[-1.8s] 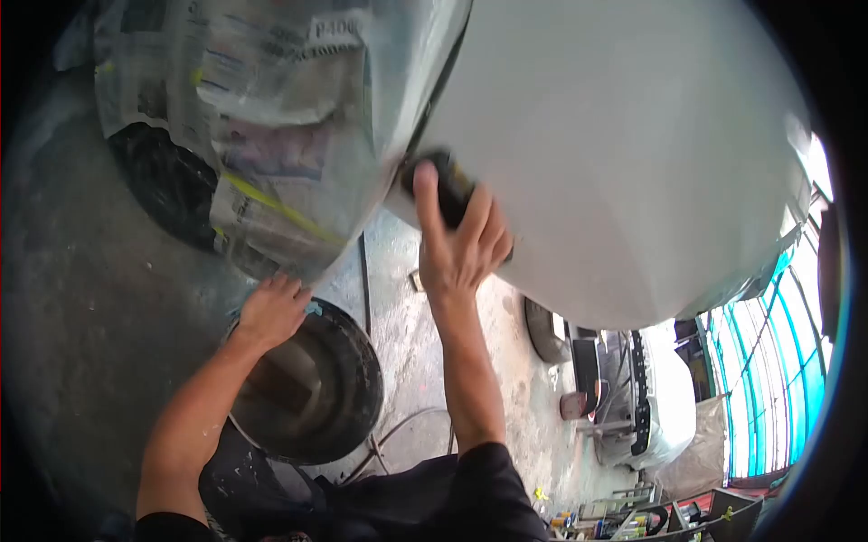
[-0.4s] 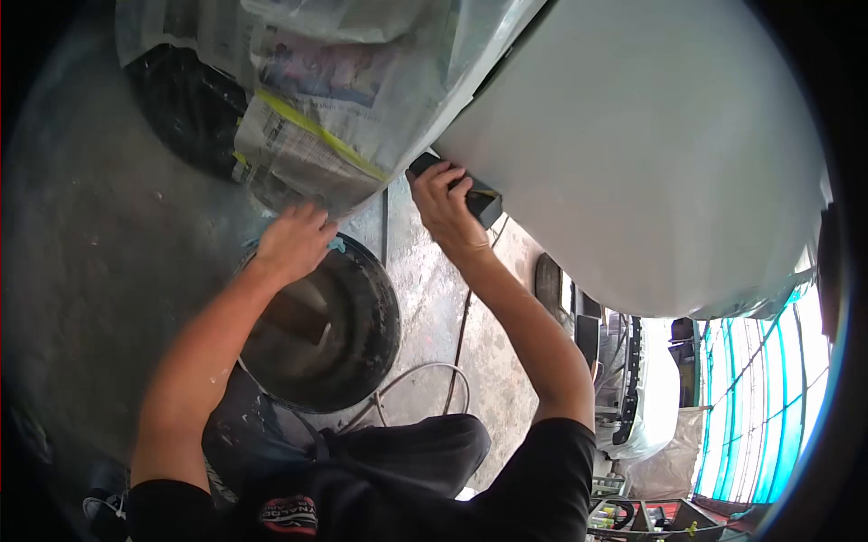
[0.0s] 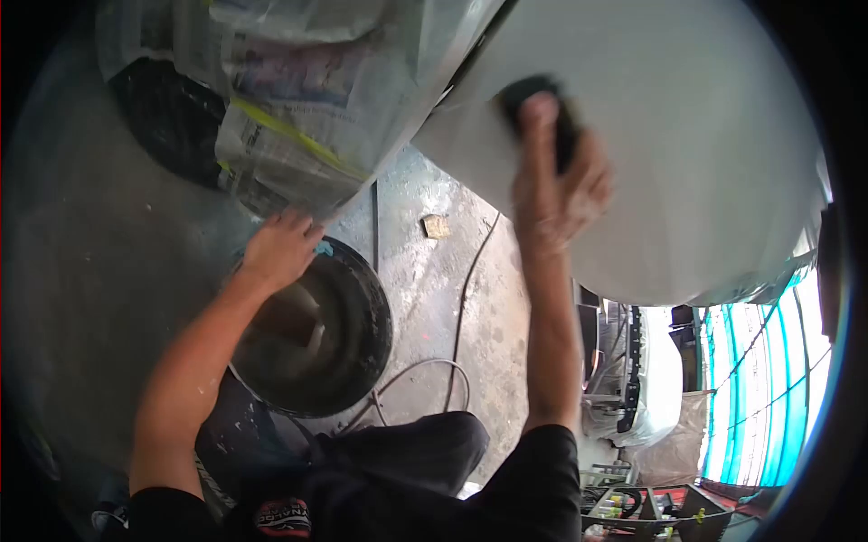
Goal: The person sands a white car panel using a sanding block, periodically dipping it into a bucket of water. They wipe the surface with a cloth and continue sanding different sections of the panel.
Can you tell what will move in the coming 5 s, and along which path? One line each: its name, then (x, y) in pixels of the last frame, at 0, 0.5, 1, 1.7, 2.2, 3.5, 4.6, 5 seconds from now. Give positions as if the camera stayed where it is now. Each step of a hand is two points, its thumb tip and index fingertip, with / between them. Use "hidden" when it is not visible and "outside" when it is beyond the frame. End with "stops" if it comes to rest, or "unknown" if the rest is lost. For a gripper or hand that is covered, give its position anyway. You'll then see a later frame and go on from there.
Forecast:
black sanding block: (547, 126) (518, 178) (510, 204) (558, 112) (530, 134) (505, 152) (514, 178) (513, 185)
right hand: (527, 138)/(520, 105) (492, 177)/(483, 145) (485, 189)/(476, 164) (517, 119)/(525, 63) (492, 139)/(498, 93) (480, 169)/(461, 137) (488, 153)/(475, 120) (491, 166)/(483, 136)

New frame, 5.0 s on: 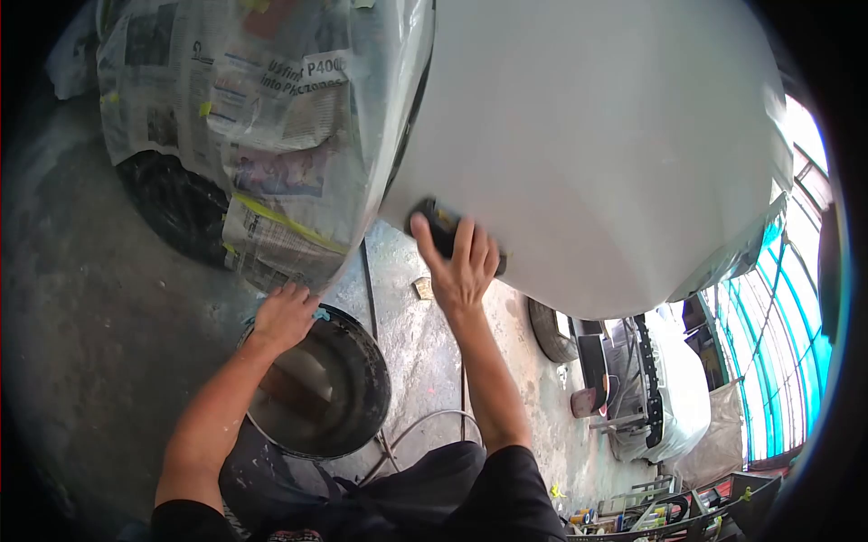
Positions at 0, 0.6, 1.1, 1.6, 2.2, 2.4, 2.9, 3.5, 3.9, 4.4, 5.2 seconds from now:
black sanding block: (456, 237) (457, 145) (459, 178) (472, 273) (449, 261) (486, 281) (463, 232) (468, 148) (450, 336) (493, 360) (465, 335)
blue cloth: (320, 314) (320, 315) (320, 315) (320, 313) (323, 311) (323, 310) (322, 310) (320, 313) (326, 320) (388, 336) (481, 356)
left hand: (311, 321)/(315, 298) (311, 322)/(312, 301) (310, 322)/(314, 299) (311, 321)/(315, 299) (315, 318)/(319, 298) (315, 317)/(319, 298) (314, 316)/(318, 298) (313, 321)/(319, 299) (322, 326)/(333, 307) (412, 383)/(429, 378) (463, 366)/(502, 348)
right hand: (438, 225)/(422, 203) (444, 168)/(427, 125) (443, 196)/(422, 167) (453, 284)/(427, 268) (428, 272)/(409, 254) (450, 281)/(442, 267) (440, 224)/(426, 205) (449, 173)/(431, 127) (439, 334)/(467, 335) (515, 357)/(501, 361) (488, 331)/(463, 325)

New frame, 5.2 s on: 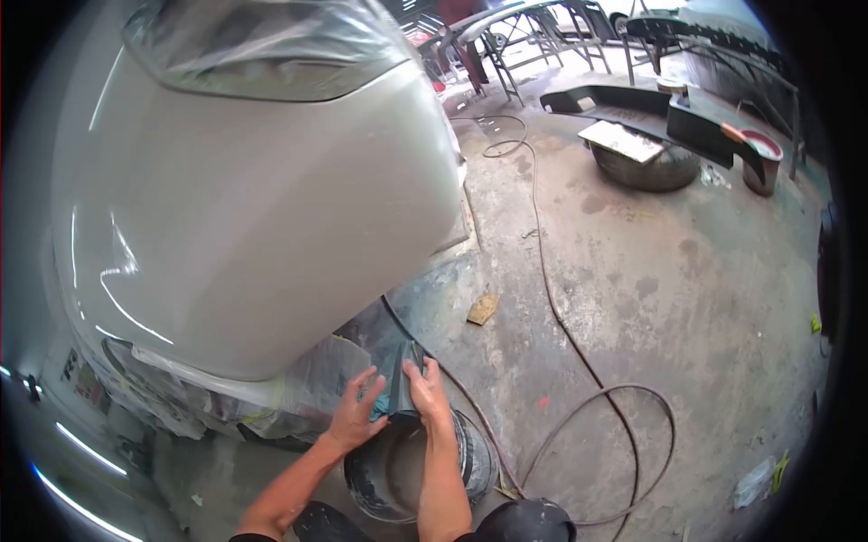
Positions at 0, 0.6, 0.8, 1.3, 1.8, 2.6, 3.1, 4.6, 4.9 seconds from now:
black sanding block: (406, 377) (381, 392) (366, 362) (381, 375) (394, 401) (434, 425) (437, 434) (347, 286) (385, 222)
blue cloth: (377, 402) (371, 418) (360, 401) (362, 404) (358, 415) (413, 474) hidden (213, 196) (225, 189)
left hand: (389, 417)/(385, 380) (381, 408)/(373, 381) (359, 371)/(363, 363) (368, 382)/(371, 352) (377, 392)/(391, 360) (428, 471)/(439, 457) (464, 473)/(476, 462) (235, 242)/(233, 220) (240, 231)/(241, 215)
right hand: (409, 357)/(420, 359) (417, 356)/(398, 352) (377, 379)/(381, 353) (386, 385)/(398, 364) (367, 414)/(416, 384) (442, 423)/(464, 400) (445, 430)/(467, 414) (341, 281)/(373, 268) (362, 234)/(403, 213)

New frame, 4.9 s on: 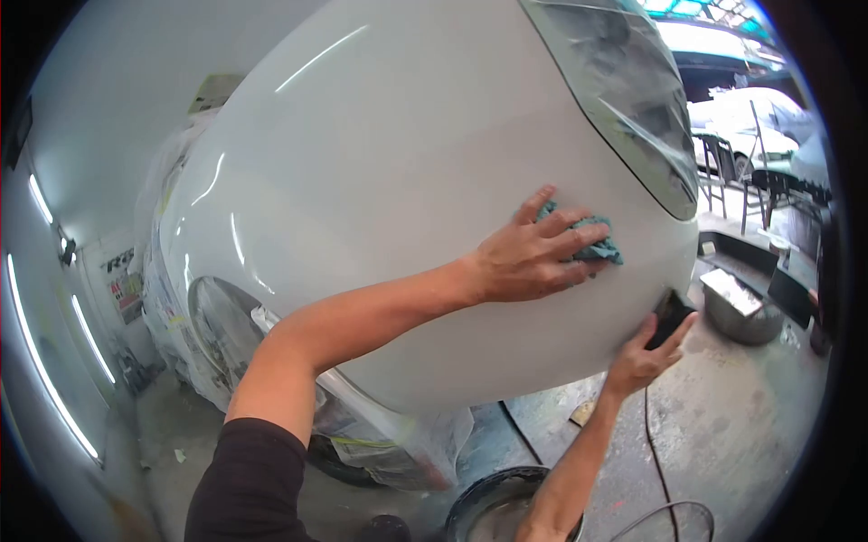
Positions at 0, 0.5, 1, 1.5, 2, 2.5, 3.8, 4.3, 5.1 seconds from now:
black sanding block: (669, 320) (569, 380) (567, 384) (603, 358) (661, 313) (626, 342) (657, 298) (589, 308) (659, 274)
blue cloth: (580, 234) (585, 273) (578, 274) (576, 278) (579, 261) (579, 255) (573, 210) stops
left hand: (573, 278)/(592, 267) (572, 311)/(589, 298) (573, 306)/(572, 302) (571, 300)/(575, 301) (579, 298)/(586, 296) (583, 296)/(592, 288) (556, 234)/(590, 227) stops
right hand: (646, 322)/(684, 318) (549, 376)/(590, 384) (547, 381)/(586, 392) (582, 365)/(623, 360) (636, 317)/(676, 310) (612, 335)/(652, 334) (628, 306)/(672, 290) (591, 312)/(620, 290) (631, 285)/(672, 264)

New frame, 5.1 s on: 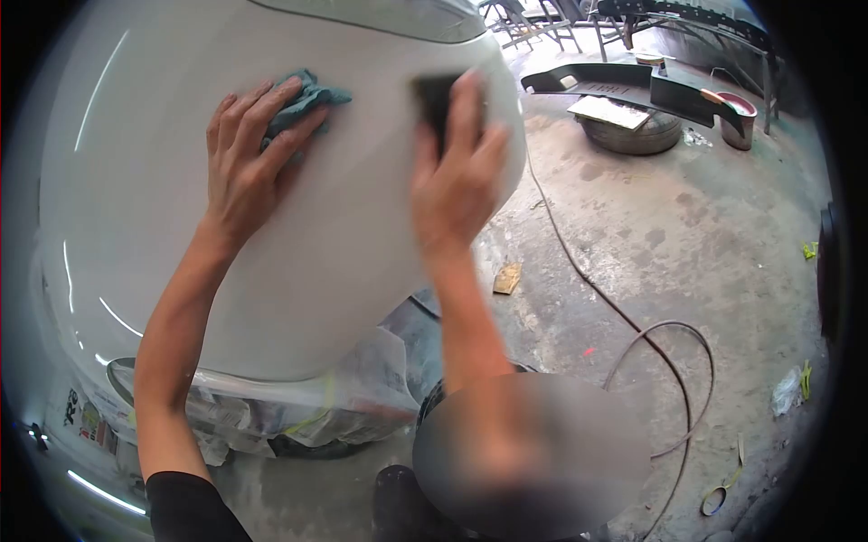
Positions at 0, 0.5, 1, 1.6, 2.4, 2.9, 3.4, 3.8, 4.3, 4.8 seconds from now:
black sanding block: (443, 111) (435, 187) (422, 259) (520, 188) (505, 221) (534, 177) (528, 181) (520, 175) (532, 178) (522, 196)
blue cloth: (298, 106) (302, 107) (366, 95) (328, 92) (285, 91) (285, 90) (266, 105) (277, 98) (286, 91) (288, 93)
left hand: (297, 140)/(323, 111) (301, 139)/(324, 110) (364, 124)/(392, 97) (323, 117)/(339, 106) (279, 114)/(298, 99) (276, 112)/(296, 98) (280, 126)/(297, 107) (271, 120)/(287, 102) (277, 117)/(290, 102) (278, 117)/(290, 105)
right hand: (418, 141)/(451, 91) (433, 198)/(463, 162) (416, 252)/(454, 229) (484, 192)/(543, 180) (495, 219)/(530, 218) (516, 176)/(560, 167) (506, 182)/(552, 174) (491, 179)/(549, 161) (514, 179)/(552, 169) (499, 197)/(543, 186)

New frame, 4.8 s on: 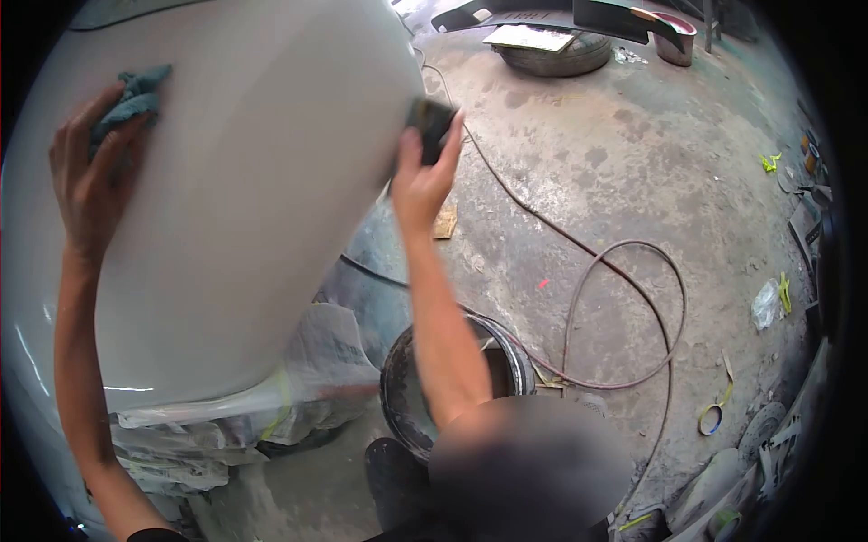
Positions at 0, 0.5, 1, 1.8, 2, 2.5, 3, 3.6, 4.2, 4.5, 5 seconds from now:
black sanding block: (426, 135) (358, 147) (325, 219) (432, 114) (345, 237) (401, 179) (400, 99) (371, 73) (314, 225) (389, 94) (364, 123)
right hand: (397, 142)/(450, 119) (342, 156)/(393, 106) (318, 211)/(358, 176) (399, 121)/(457, 99) (329, 236)/(381, 207) (377, 178)/(435, 160) (362, 127)/(422, 83) (335, 100)/(385, 43) (309, 221)/(334, 188) (349, 118)/(417, 68) (333, 148)/(385, 99)

